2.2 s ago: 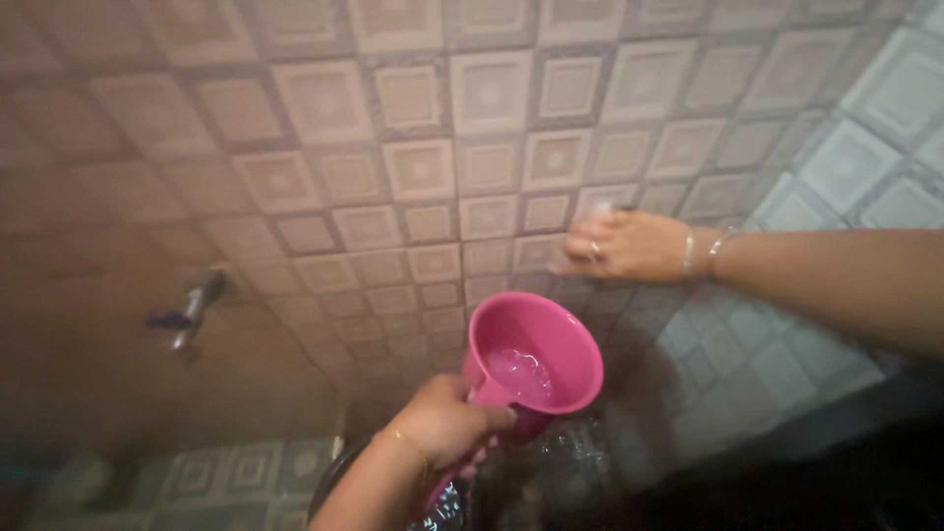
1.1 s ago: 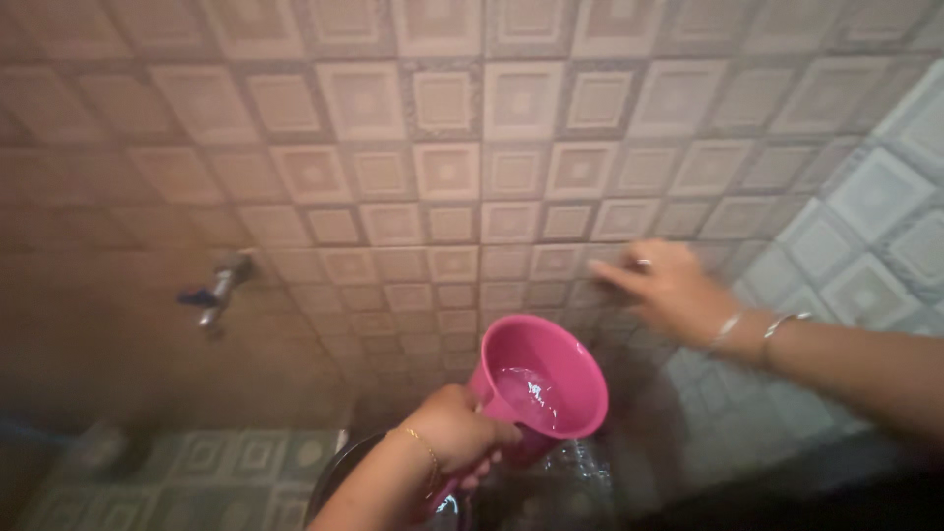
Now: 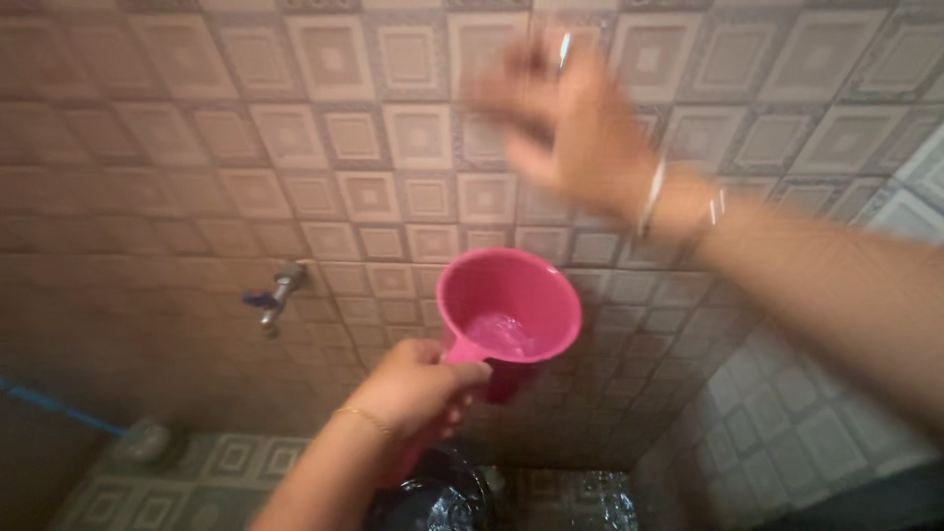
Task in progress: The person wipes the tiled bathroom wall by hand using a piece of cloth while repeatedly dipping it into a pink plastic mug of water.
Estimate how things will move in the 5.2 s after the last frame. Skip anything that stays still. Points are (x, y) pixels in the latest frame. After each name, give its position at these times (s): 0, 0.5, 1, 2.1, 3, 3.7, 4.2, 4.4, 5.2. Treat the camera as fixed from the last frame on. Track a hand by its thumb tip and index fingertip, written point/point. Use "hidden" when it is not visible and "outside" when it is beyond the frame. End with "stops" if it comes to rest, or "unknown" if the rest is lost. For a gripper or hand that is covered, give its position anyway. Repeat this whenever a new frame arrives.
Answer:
pink plastic mug: (507, 319) (397, 355) (308, 347) (25, 443) (95, 506) outside outside outside outside
small hand scrub brush: (528, 71) (381, 83) hidden (141, 260) hidden outside outside outside outside
left hand: (484, 372)/(476, 375) (380, 416)/(369, 427) (280, 416)/(266, 431) (14, 508)/(1, 530) (144, 505)/(155, 446) outside outside outside outside
right hand: (521, 144)/(488, 105) (390, 147)/(358, 123) (280, 79)/(274, 77) (146, 273)/(131, 251) (164, 432)/(157, 429) outside outside outside outside

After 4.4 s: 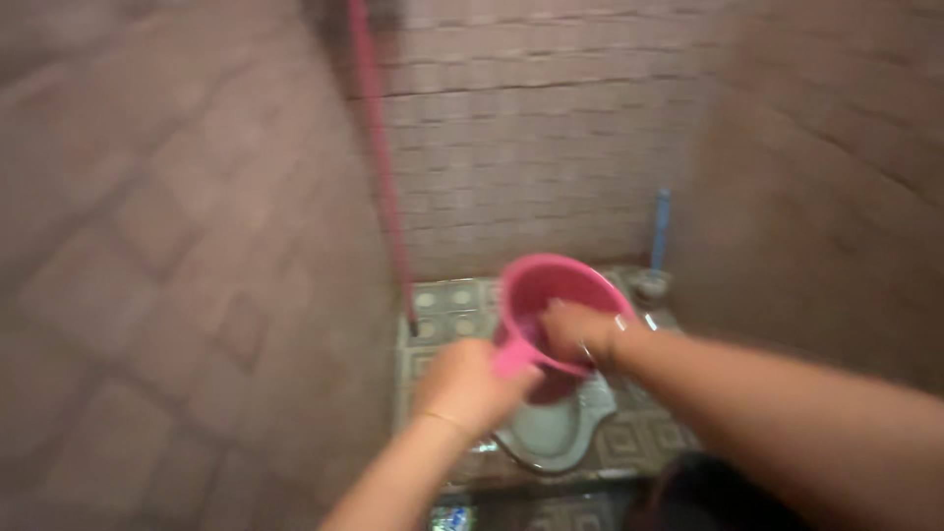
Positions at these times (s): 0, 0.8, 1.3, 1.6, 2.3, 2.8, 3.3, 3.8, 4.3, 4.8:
pink plastic mug: (558, 317) (492, 386) (461, 408) (438, 140) (442, 137) (571, 116) (872, 395) (890, 429) (919, 434) (904, 445)
small hand scrub brush: (610, 346) (521, 356) (574, 214) (624, 220) (696, 241) outside outside outside outside outside
left hand: (538, 376)/(503, 375) (480, 421)/(465, 423) (456, 348)/(465, 346) (431, 84)/(438, 78) (525, 231)/(533, 239) (578, 195)/(572, 192) (835, 392)/(822, 405) (838, 417)/(824, 422) (864, 419)/(856, 430) (856, 426)/(848, 435)
right hand: (548, 367)/(548, 350) (489, 338)/(485, 342) (556, 187)/(554, 190) (608, 200)/(603, 201) (686, 210)/(681, 223) (930, 265)/outside outside outside outside outside

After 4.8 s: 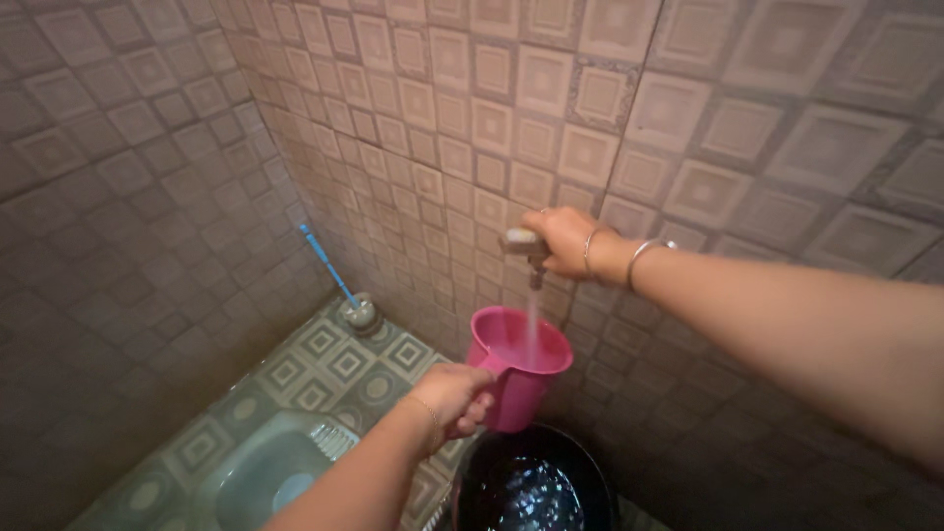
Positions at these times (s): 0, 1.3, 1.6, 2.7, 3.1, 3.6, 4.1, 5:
pink plastic mug: (518, 364) (100, 376) (53, 383) outside (238, 262) (490, 314) (517, 315) (512, 357)
small hand scrub brush: (522, 242) (336, 255) (326, 247) (313, 248) (343, 210) (519, 233) (516, 231) (525, 260)
left hand: (490, 375)/(491, 385) (137, 380)/(141, 398) (99, 389)/(96, 408) (9, 375)/(4, 378) (265, 325)/(260, 320) (466, 321)/(458, 335) (492, 327)/(485, 344) (482, 363)/(477, 376)
right hand: (540, 262)/(527, 238) (337, 281)/(344, 253) (322, 273)/(330, 243) (313, 272)/(318, 245) (347, 238)/(350, 208) (533, 252)/(538, 239) (528, 262)/(522, 239) (543, 264)/(530, 256)

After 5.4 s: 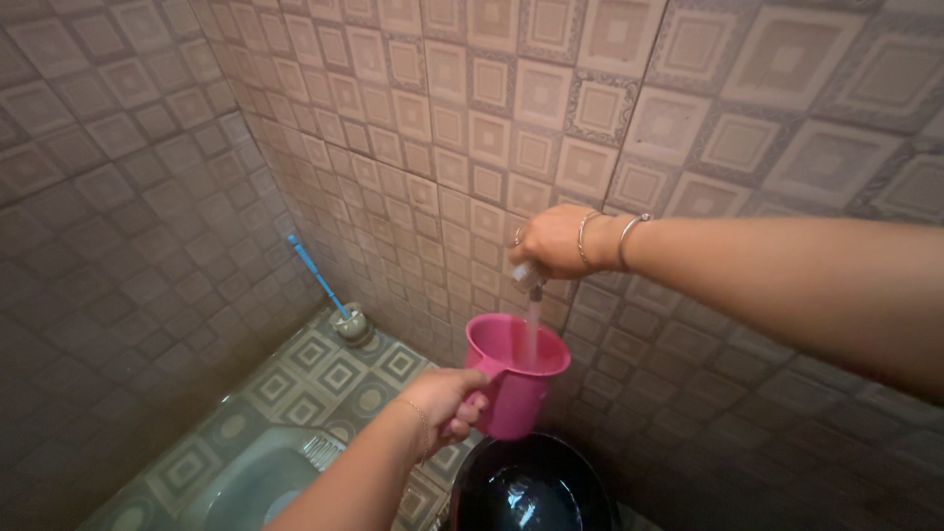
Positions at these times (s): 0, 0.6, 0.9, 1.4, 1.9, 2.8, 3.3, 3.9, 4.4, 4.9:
pink plastic mug: (515, 372) (512, 382) (512, 382) (518, 358) (518, 368) (399, 369) outside (86, 305) (438, 356) (505, 359)
small hand scrub brush: (527, 271) (523, 264) (520, 265) (517, 266) (520, 269) (454, 238) (198, 254) (320, 256) (491, 234) (519, 279)
left hand: (484, 378)/(481, 389) (482, 386)/(476, 398) (482, 386)/(482, 399) (486, 368)/(488, 376) (488, 376)/(490, 384) (372, 394)/(370, 404) (92, 378)/(90, 385) (150, 374)/(144, 365) (428, 373)/(430, 388) (481, 372)/(481, 385)
right hand: (544, 275)/(531, 266) (542, 264)/(526, 259) (542, 266)/(525, 262) (543, 274)/(521, 264) (540, 275)/(527, 265) (465, 263)/(470, 247) (226, 284)/(229, 265) (325, 286)/(330, 263) (512, 252)/(512, 243) (541, 289)/(525, 279)

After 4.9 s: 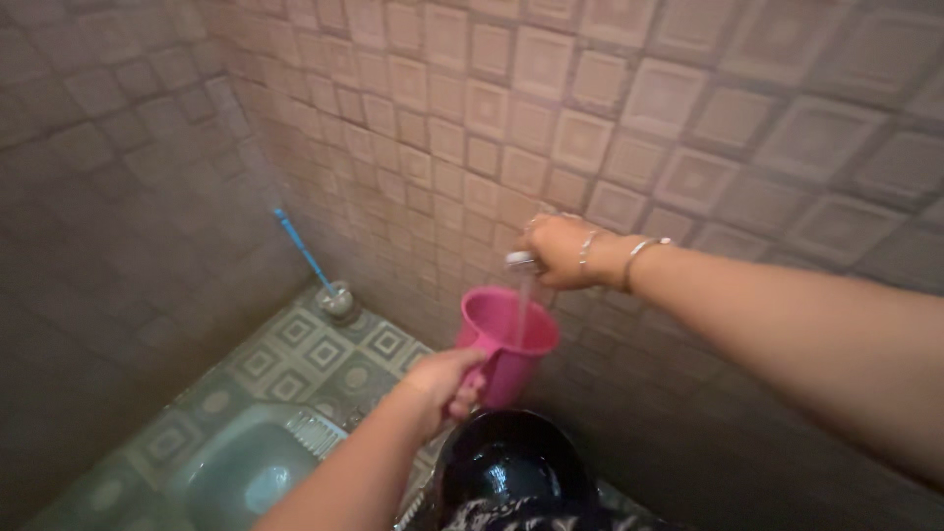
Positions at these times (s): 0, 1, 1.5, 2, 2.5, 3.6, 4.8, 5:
pink plastic mug: (504, 342) (510, 371) (537, 322) (377, 343) (3, 246) (219, 185) (428, 310) (458, 316)
small hand scrub brush: (522, 263) (530, 259) (527, 224) (462, 249) (371, 281) (365, 252) (451, 314) (462, 327)
left hand: (480, 355)/(480, 368) (483, 379)/(481, 390) (503, 345)/(507, 352) (388, 353)/(391, 361) (132, 259)/(126, 263) (273, 275)/(278, 261) (401, 331)/(413, 344) (433, 355)/(444, 361)
right hand: (544, 273)/(528, 263) (550, 280)/(522, 243) (547, 243)/(538, 227) (467, 274)/(479, 264) (354, 288)/(363, 287) (337, 240)/(325, 250) (464, 300)/(486, 265) (479, 320)/(475, 325)

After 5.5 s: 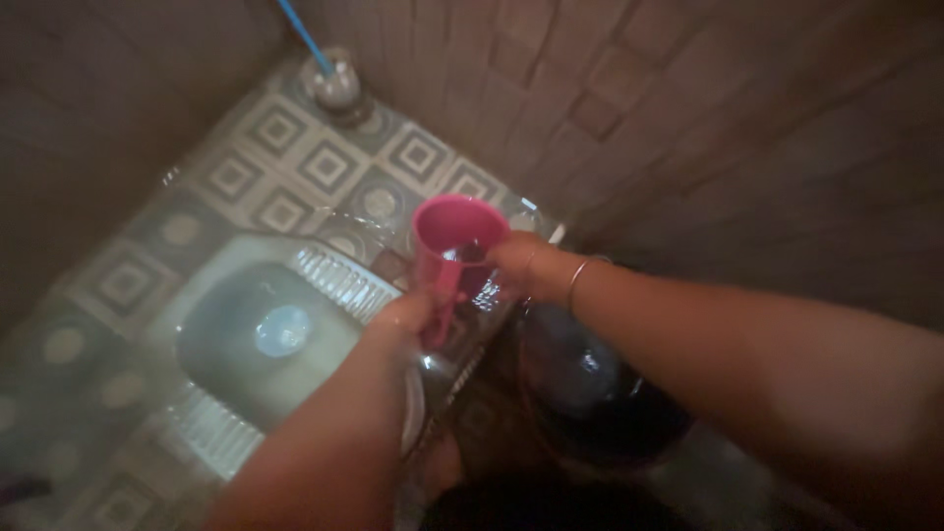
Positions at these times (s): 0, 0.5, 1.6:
pink plastic mug: (459, 248) (415, 250) outside
small hand scrub brush: (463, 254) (415, 264) outside
left hand: (452, 293)/(457, 296) (404, 269)/(403, 266) unknown
right hand: (494, 279)/(484, 271) (433, 239)/(438, 212) unknown

